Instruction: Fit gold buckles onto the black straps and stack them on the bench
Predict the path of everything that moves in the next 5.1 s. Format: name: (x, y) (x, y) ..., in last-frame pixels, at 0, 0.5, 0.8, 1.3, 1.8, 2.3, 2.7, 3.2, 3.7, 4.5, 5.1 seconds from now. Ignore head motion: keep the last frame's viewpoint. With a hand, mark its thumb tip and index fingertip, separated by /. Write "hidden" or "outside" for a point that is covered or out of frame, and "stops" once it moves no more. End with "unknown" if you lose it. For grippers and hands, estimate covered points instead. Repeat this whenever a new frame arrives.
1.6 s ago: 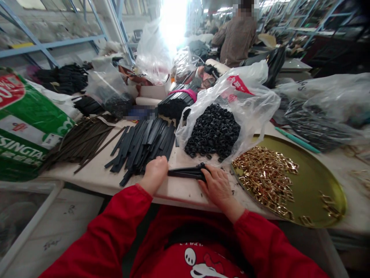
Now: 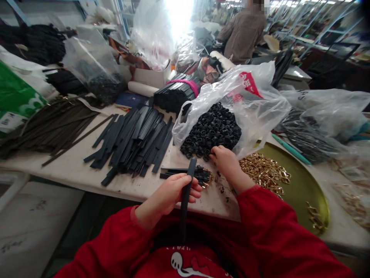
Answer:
black strap: (186, 195) (203, 188) (212, 207) (207, 194) (211, 186) (205, 190) (205, 200) (213, 207) (212, 212) (212, 213) (211, 216)
gold buckle: hidden hidden hidden hidden hidden (216, 198) (214, 210) (209, 210) (206, 213) (207, 218) (204, 215)
small black loop: hidden (210, 181) (209, 207) hidden hidden hidden hidden hidden hidden hidden hidden
left hand: (192, 178)/(196, 184) (202, 191)/(204, 199) (208, 212)/(208, 218) (206, 199)/(206, 205) (213, 191)/(210, 197) (216, 200)/(212, 199) (213, 209)/(213, 207) (209, 214)/(210, 222) (209, 219)/(205, 226) (209, 221)/(206, 227) (213, 222)/(201, 227)
right hand: (211, 155)/(212, 155) (216, 180)/(212, 176) (214, 210)/(211, 202) (236, 180)/(233, 179) (238, 172)/(235, 172) (219, 208)/(216, 188) (215, 217)/(212, 198) (215, 211)/(213, 208) (213, 217)/(213, 219) (217, 210)/(214, 217) (209, 217)/(212, 219)

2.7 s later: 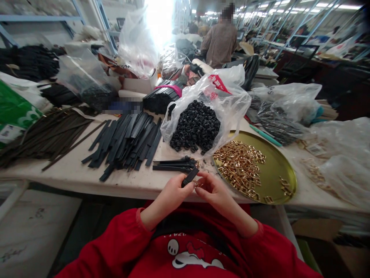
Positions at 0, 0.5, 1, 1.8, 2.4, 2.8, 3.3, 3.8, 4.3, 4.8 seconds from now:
black strap: (189, 178) (195, 182) (194, 186) (195, 187) (193, 189) (184, 170) (186, 171) (182, 171) (188, 179) (187, 183)
gold buckle: (196, 184) (192, 185) (190, 188) (191, 192) (188, 189) hidden hidden hidden hidden (188, 184)
small black loop: hidden hidden hidden hidden hidden hidden (199, 152) (195, 154) (192, 177) (193, 184)
left hand: (195, 183)/(196, 183) (192, 187)/(194, 195) (192, 191)/(190, 198) (192, 193)/(190, 199) (195, 193)/(186, 199) (188, 174)/(187, 176) (187, 173)/(186, 176) (184, 171)/(182, 175) (191, 181)/(189, 186) (187, 186)/(190, 178)
right hand: (196, 189)/(195, 176) (196, 184)/(196, 184) (194, 188)/(195, 192) (198, 184)/(197, 191) (191, 189)/(195, 192) (201, 152)/(202, 156) (200, 154)/(201, 153) (196, 155)/(195, 158) (195, 172)/(189, 176) (192, 177)/(192, 183)

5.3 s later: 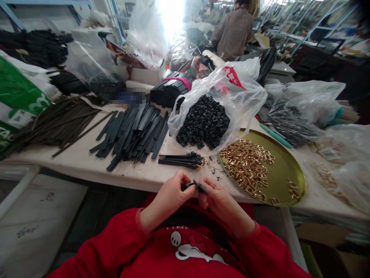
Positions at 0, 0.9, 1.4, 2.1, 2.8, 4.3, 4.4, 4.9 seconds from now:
black strap: (192, 186) (197, 190) (198, 192) (197, 192) (173, 164) (176, 164) stops
black strap: hidden hidden hidden hidden hidden (194, 172) (194, 176) (202, 178)
left hand: (193, 187)/(189, 185) (198, 192)/(195, 191) (199, 193)/(196, 193) (197, 195)/(196, 205) (154, 151)/(151, 153) (195, 176)/(193, 180) (195, 179)/(194, 184) (198, 183)/(200, 177)
right hand: (202, 183)/(201, 187) (200, 186)/(201, 184) (201, 188)/(201, 189) (203, 188)/(197, 186) (186, 162)/(185, 154) (204, 169)/(205, 171) (203, 172)/(205, 174) (199, 180)/(199, 179)

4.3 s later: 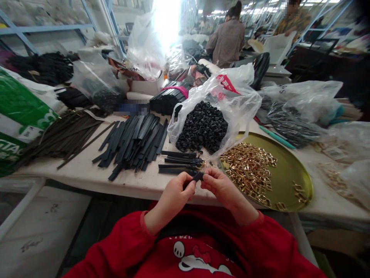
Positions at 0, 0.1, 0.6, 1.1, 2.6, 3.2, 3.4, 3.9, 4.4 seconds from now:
black strap: (194, 179) (194, 183) (202, 185) (197, 176) (199, 183) (200, 186) (203, 188) (204, 191) (202, 189)
gold buckle: hidden hidden hidden hidden (204, 181) (201, 190) (204, 195) (198, 192) (198, 187)
left hand: (194, 183)/(193, 187) (195, 186)/(194, 191) (198, 190)/(200, 183) (195, 180)/(196, 185) (204, 184)/(207, 192) (203, 190)/(201, 195) (204, 194)/(202, 198) (201, 197)/(199, 204) (201, 191)/(198, 197)
right hand: (203, 176)/(205, 177) (203, 179)/(205, 181) (198, 187)/(199, 186) (231, 171)/(231, 171) (208, 176)/(207, 176) (208, 181)/(206, 189) (209, 182)/(208, 190) (203, 193)/(207, 193) (205, 190)/(205, 191)

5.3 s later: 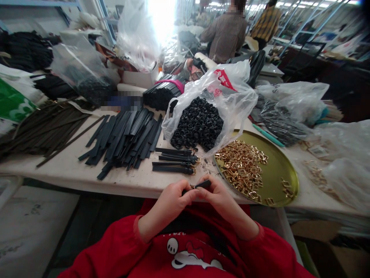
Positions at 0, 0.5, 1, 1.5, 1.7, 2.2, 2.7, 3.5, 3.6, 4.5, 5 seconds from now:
black strap: (199, 185) (185, 171) (190, 173) (202, 215) (209, 226) (207, 231) (206, 227) (188, 191) (189, 185) (172, 163) (172, 163)
gold buckle: (193, 187) (195, 194) (197, 203) (200, 214) (204, 220) (220, 218) hidden hidden hidden (194, 158) (194, 158)
small black loop: hidden (194, 150) (197, 168) hidden hidden hidden hidden hidden hidden hidden hidden
left hand: (199, 192)/(191, 197) (186, 171)/(185, 175) (193, 173)/(191, 178) (203, 222)/(204, 207) (208, 230)/(197, 212) (211, 241)/(207, 231) (208, 241)/(204, 224) (184, 192)/(182, 203) (184, 185)/(183, 193) (151, 139)/(150, 140) (162, 149)/(163, 151)
right hand: (196, 189)/(200, 189) (198, 149)/(195, 151) (201, 167)/(200, 167) (217, 223)/(209, 214) (235, 235)/(216, 227) (222, 241)/(224, 238) (209, 232)/(207, 230) (190, 189)/(188, 188) (189, 182)/(187, 181) (203, 148)/(201, 145) (194, 148)/(198, 149)

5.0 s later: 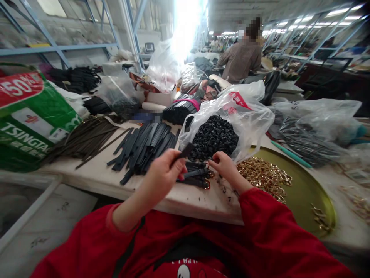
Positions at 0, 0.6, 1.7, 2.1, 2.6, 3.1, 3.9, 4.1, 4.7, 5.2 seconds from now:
black strap: (182, 155) (201, 181) (187, 189) (201, 182) (215, 193) (214, 186) (209, 186) (213, 193) (211, 199) (211, 194)
gold buckle: hidden hidden hidden hidden hidden hidden (215, 194) (218, 199) (209, 203) (204, 198)
small black loop: hidden (212, 175) (202, 169) (206, 181) hidden hidden hidden hidden hidden hidden
left hand: (185, 160)/(185, 163) (201, 183)/(201, 191) (193, 177)/(198, 179) (200, 187)/(201, 196) (207, 195)/(207, 186) (209, 190)/(213, 194) (214, 195)/(212, 198) (216, 201)/(216, 205) (209, 206)/(210, 206) (208, 201)/(206, 207)
right hand: (210, 162)/(213, 163) (214, 175)/(215, 177) (203, 166)/(204, 168) (208, 179)/(211, 182) (210, 195)/(209, 193) (247, 179)/(250, 183) (218, 200)/(217, 182) (218, 201)/(217, 183) (212, 201)/(214, 204) (212, 195)/(213, 198)

